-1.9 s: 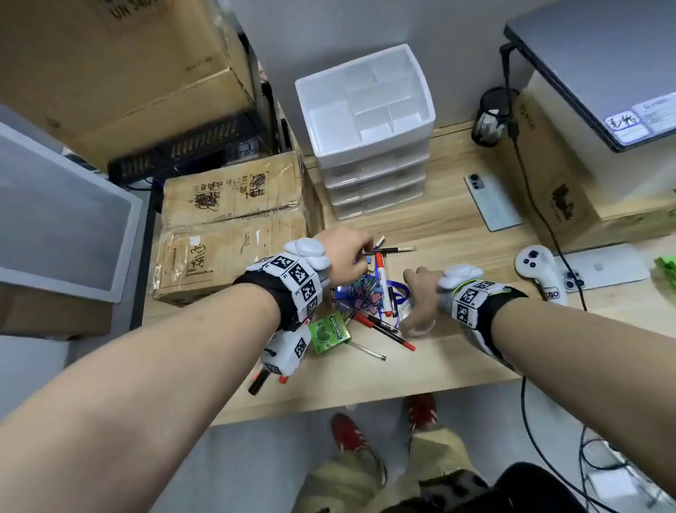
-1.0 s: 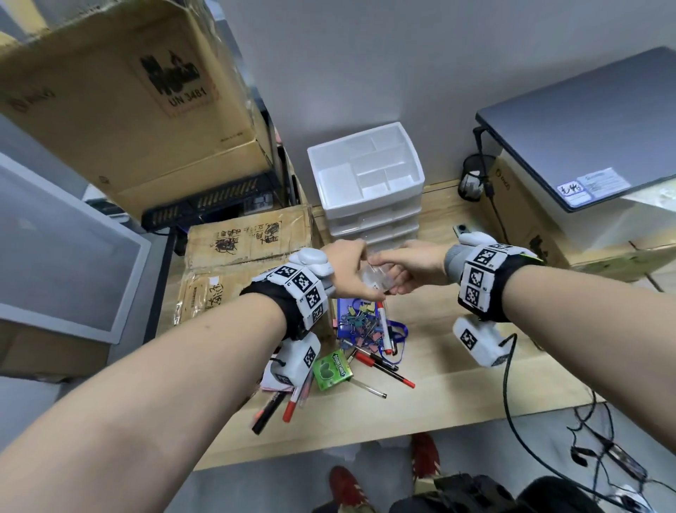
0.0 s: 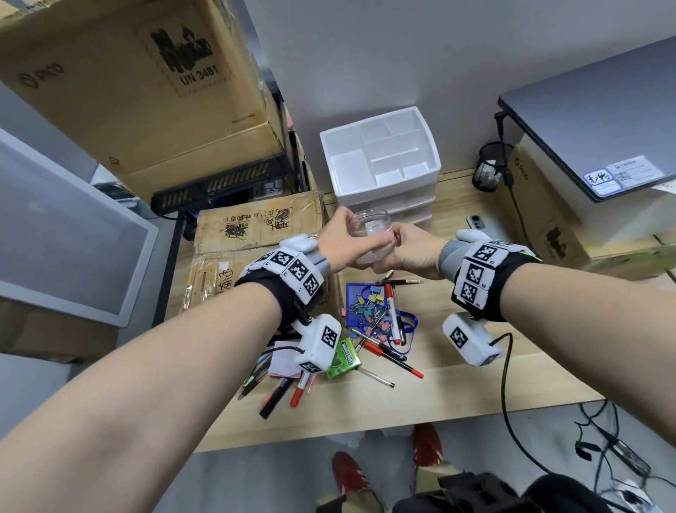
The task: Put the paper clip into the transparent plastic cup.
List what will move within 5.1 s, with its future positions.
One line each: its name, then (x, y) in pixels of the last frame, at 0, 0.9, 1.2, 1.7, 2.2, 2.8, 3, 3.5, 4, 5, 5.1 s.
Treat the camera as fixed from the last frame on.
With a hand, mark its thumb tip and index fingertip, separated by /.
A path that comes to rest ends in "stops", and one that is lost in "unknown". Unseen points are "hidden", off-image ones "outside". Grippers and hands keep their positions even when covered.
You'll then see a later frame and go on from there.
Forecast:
transparent plastic cup: (371, 235) (365, 265) (376, 287) (358, 354) (353, 350) (352, 347) (352, 346) (351, 342) (352, 339) (337, 343) (333, 345)
left hand: (395, 237)/(361, 228) (379, 287)/(369, 261) (385, 312)/(379, 280) (370, 375)/(353, 340) (365, 367)/(346, 335) (365, 365)/(345, 332) (364, 363)/(347, 331) (363, 361)/(347, 329) (365, 359)/(349, 327) (350, 364)/(335, 340) (345, 365)/(329, 344)
right hand: (376, 276)/(372, 249) (359, 302)/(360, 265) (376, 319)/(374, 293) (387, 339)/(379, 320) (384, 332)/(376, 328) (381, 341)/(374, 333) (381, 341)/(373, 337) (384, 336)/(378, 337) (366, 331)/(361, 327) (394, 321)/(385, 319) (389, 336)/(378, 322)

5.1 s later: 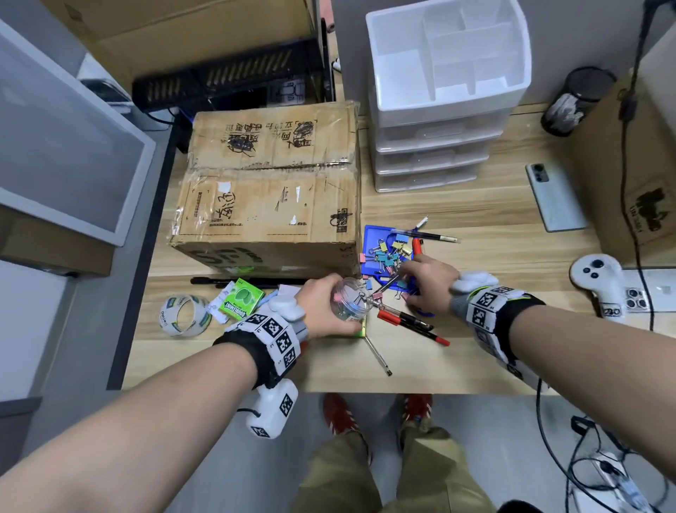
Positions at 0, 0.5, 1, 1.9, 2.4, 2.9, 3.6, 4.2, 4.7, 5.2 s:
transparent plastic cup: (350, 299) (350, 301) (352, 301) (355, 303) (345, 309) (339, 310) (328, 307) (331, 309) (336, 309) (339, 307)
left hand: (362, 324)/(345, 298) (364, 325)/(347, 298) (365, 325)/(350, 295) (367, 328)/(354, 291) (356, 335)/(342, 297) (351, 334)/(337, 298) (340, 332)/(325, 293) (344, 332)/(328, 298) (349, 333)/(334, 295) (352, 331)/(336, 292)
right hand: (414, 296)/(402, 278) (404, 291)/(398, 286) (404, 292)/(405, 295) (358, 293)/(367, 289) (396, 292)/(388, 293) (387, 298)/(388, 298) (373, 289)/(371, 288) (372, 296)/(376, 284) (373, 294)/(375, 284) (374, 290)/(376, 289)

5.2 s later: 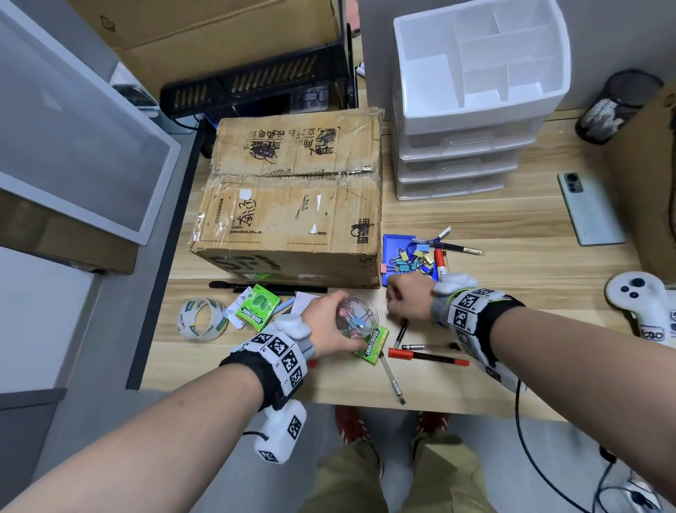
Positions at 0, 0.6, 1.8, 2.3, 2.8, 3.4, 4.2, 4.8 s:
transparent plastic cup: (356, 318) (375, 317) (368, 305) (366, 306) (369, 308) stops
bunch of colorful binder clips: (411, 261) (411, 261) (402, 264) (399, 271) (403, 268) (385, 294) (374, 313) (375, 310)
left hand: (369, 344)/(353, 302) (391, 342)/(379, 305) (382, 331)/(367, 294) (378, 330)/(365, 293) (381, 335)/(367, 297) (395, 334)/(378, 300) (390, 336)/(374, 297) (389, 330)/(375, 293)
right hand: (392, 302)/(394, 301) (378, 308)/(377, 307) (410, 284)/(394, 250) (411, 278)/(402, 274) (414, 274)/(400, 265) (388, 306)/(377, 294) (445, 272)/(431, 269) (433, 265)/(435, 265)

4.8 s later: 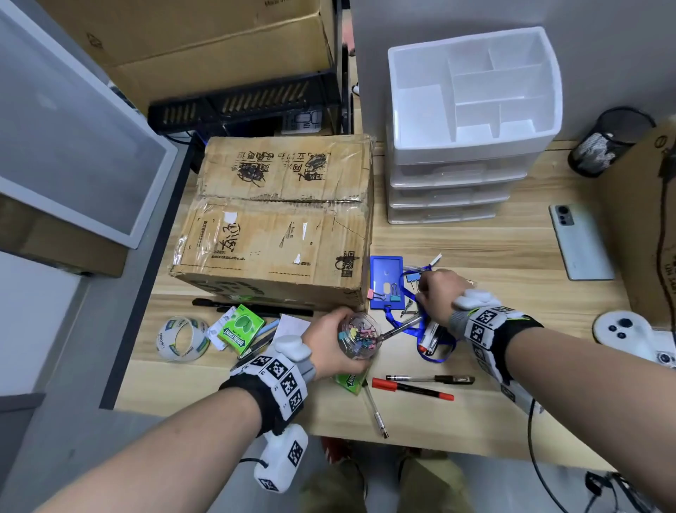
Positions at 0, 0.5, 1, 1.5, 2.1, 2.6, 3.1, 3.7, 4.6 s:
right hand: (422, 293)/(424, 292) (415, 280)/(413, 277) (415, 284)/(411, 283) (417, 289)/(411, 287) (389, 304)/(390, 293) (426, 304)/(415, 302) (409, 318)/(410, 306) (412, 316)/(394, 300) (368, 328)/(368, 327)

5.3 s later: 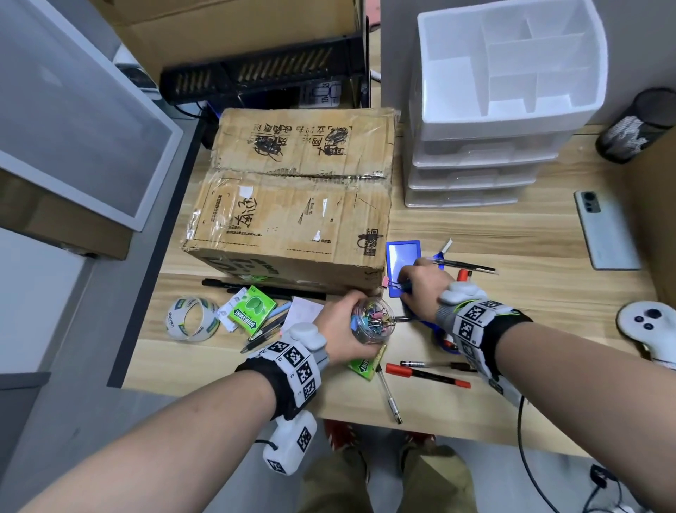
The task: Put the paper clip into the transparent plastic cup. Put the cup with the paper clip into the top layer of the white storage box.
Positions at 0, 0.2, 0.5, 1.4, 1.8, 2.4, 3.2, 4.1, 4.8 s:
transparent plastic cup: (372, 322) (371, 319) (370, 319) (370, 325) (375, 327) (385, 327) (415, 306) (434, 312) (476, 285)
clear round cup lid: hidden hidden hidden hidden hidden hidden (446, 297) (443, 300) (482, 274)
bunch of colorful binder clips: (372, 322) (371, 320) (370, 320) (370, 326) (375, 328) (384, 328) (414, 306) (428, 319) (470, 290)
left hand: (385, 348)/(373, 304) (384, 346)/(372, 302) (383, 346)/(371, 301) (381, 354)/(370, 309) (387, 358)/(375, 314) (401, 360)/(384, 317) (436, 340)/(418, 300) (458, 349)/(441, 303) (506, 329)/(480, 282)
right hand: (407, 291)/(403, 284) (412, 292)/(404, 287) (405, 286)/(406, 283) (402, 301)/(403, 297) (390, 315)/(397, 302) (418, 308)/(414, 320) (451, 282)/(438, 292) (426, 300)/(442, 297) (475, 262)/(487, 277)

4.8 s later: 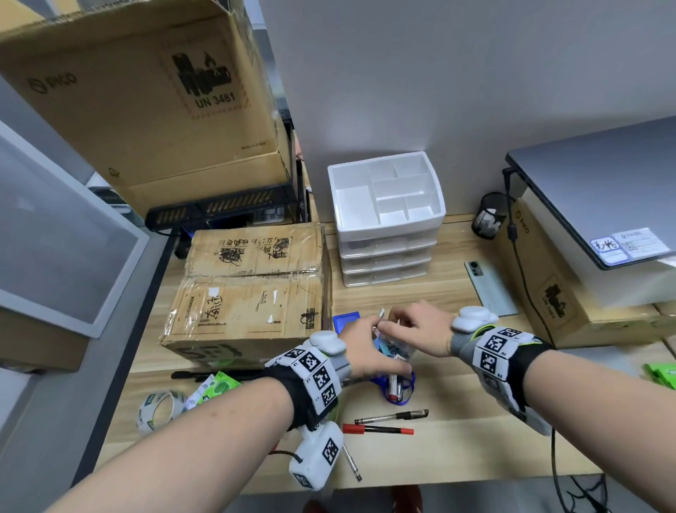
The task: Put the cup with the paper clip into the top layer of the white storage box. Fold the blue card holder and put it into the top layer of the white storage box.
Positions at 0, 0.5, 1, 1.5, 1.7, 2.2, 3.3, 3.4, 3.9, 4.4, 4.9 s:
transparent plastic cup: (391, 342) (376, 268) (356, 201) (352, 197) (353, 198) (350, 194) stops
clear round cup lid: (391, 332) (377, 256) (357, 187) (351, 191) (352, 193) (350, 187) stops
bunch of colorful binder clips: (388, 346) (374, 275) (353, 208) (352, 200) (354, 200) hidden (352, 196) stops
blue card holder with lanyard: (346, 326) (346, 326) (346, 326) (346, 326) (346, 326) (346, 326) (346, 326) (351, 334) (348, 331) (345, 323) (383, 290)
red and white marker: (394, 383) (394, 383) (394, 383) (394, 383) (394, 383) (394, 383) (394, 383) (394, 383) (382, 369) (405, 317) (405, 317)
left hand: (410, 370)/(392, 339) (395, 294)/(376, 275) (378, 235)/(342, 207) (366, 244)/(342, 220) (360, 244)/(339, 216) (353, 241)/(340, 223) (363, 373)/(358, 365) (357, 380)/(353, 373) (353, 376)/(351, 366) (367, 349)/(360, 329) (376, 322)/(363, 299)
right hand: (379, 324)/(394, 334) (363, 256)/(376, 247) (343, 193)/(365, 178) (345, 202)/(357, 188) (347, 204)/(357, 191) (358, 211)/(349, 192) (387, 348)/(382, 352) (381, 357)/(374, 361) (369, 339)/(368, 340) (377, 279)/(372, 270) (369, 225)/(365, 212)

